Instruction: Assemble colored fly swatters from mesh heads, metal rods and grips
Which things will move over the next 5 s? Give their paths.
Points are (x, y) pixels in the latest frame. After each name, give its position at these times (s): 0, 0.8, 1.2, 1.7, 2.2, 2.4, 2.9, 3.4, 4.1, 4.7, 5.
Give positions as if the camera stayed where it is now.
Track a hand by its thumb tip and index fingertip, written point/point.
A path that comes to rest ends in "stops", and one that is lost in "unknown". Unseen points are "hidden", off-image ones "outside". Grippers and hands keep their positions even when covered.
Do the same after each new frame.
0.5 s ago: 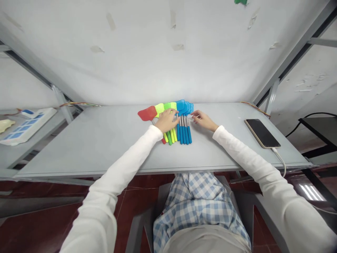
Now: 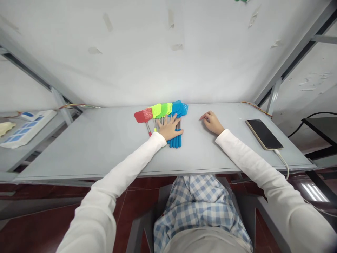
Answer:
bunch of colored fly swatters: (165, 121) (126, 123) (124, 123) stops
blue fly swatter: (181, 125) (139, 126) (138, 125) (149, 127) (181, 123) (187, 122) (178, 120) (182, 124) (186, 124) (182, 122) (181, 121)
left hand: (183, 131)/(181, 119) (138, 131)/(138, 120) (146, 129)/(142, 121) (153, 127)/(151, 124) (181, 125)/(184, 121) (187, 124)/(190, 121) (181, 121)/(183, 121) (185, 125)/(187, 124) (189, 125)/(191, 125) (186, 123)/(188, 123) (185, 120)/(186, 121)
right hand: (204, 119)/(200, 120) (203, 122)/(199, 122) (203, 123)/(201, 122) (205, 122)/(203, 122) (206, 114)/(207, 106) (210, 111)/(210, 104) (209, 116)/(204, 116) (196, 124)/(196, 120) (196, 122)/(194, 123) (193, 124)/(190, 117) (196, 122)/(192, 119)

